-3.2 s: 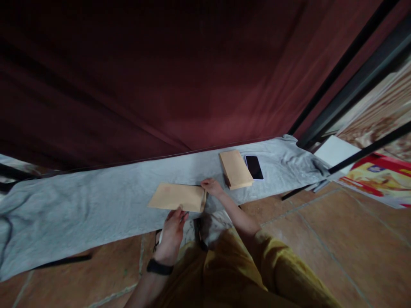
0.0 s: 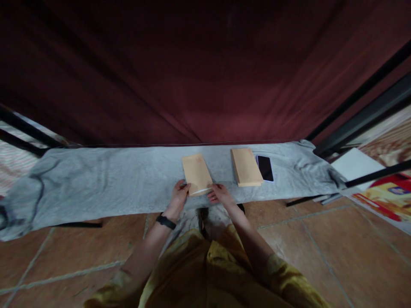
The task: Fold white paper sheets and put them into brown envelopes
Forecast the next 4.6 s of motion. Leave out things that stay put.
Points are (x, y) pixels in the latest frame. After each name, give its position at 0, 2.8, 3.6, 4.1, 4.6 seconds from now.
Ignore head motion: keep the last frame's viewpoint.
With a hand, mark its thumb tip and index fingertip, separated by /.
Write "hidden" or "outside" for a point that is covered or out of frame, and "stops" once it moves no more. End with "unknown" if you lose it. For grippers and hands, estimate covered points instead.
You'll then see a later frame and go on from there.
left hand: (192, 184)/(188, 181) (198, 189)/(191, 177) (193, 193)/(194, 186) stops

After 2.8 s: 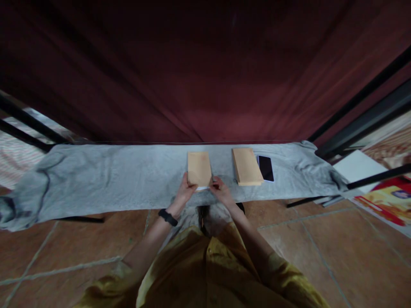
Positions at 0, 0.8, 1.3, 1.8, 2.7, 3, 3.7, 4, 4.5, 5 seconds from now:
left hand: (198, 187)/(192, 175) (194, 191)/(195, 184) (192, 190)/(195, 185) (191, 191)/(195, 186) (190, 192)/(198, 187) (191, 192)/(198, 188) (195, 195)/(196, 188) (193, 192)/(195, 188) (192, 189)/(193, 187) (200, 201)/(203, 191)
right hand: (211, 188)/(211, 179) (206, 189)/(202, 181) (205, 190)/(202, 185) (205, 189)/(202, 185) (206, 189)/(202, 184) (206, 190)/(202, 184) (207, 194)/(203, 186) (208, 190)/(204, 188) (208, 186)/(206, 186) (203, 190)/(200, 186)

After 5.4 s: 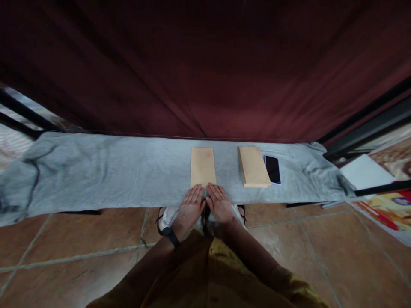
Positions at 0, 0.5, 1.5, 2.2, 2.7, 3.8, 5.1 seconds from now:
left hand: (203, 201)/(204, 189) (201, 200)/(202, 188) (197, 204)/(204, 189) (202, 206)/(200, 190) (196, 186)/(192, 182) (198, 185)/(192, 188) (202, 184)/(201, 186)

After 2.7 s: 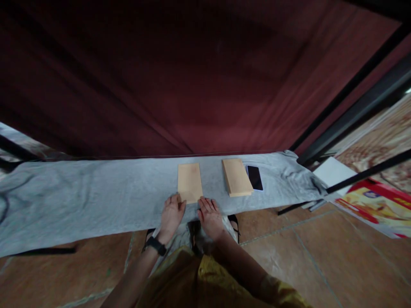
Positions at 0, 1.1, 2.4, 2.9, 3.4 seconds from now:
left hand: (183, 201)/(180, 198) (186, 201)/(180, 205) (189, 199)/(189, 201) (192, 199)/(191, 201) (195, 203)/(192, 202)
right hand: (199, 212)/(198, 201) (188, 214)/(188, 202) (198, 213)/(197, 202) (204, 197)/(204, 197) (205, 195)/(203, 201)

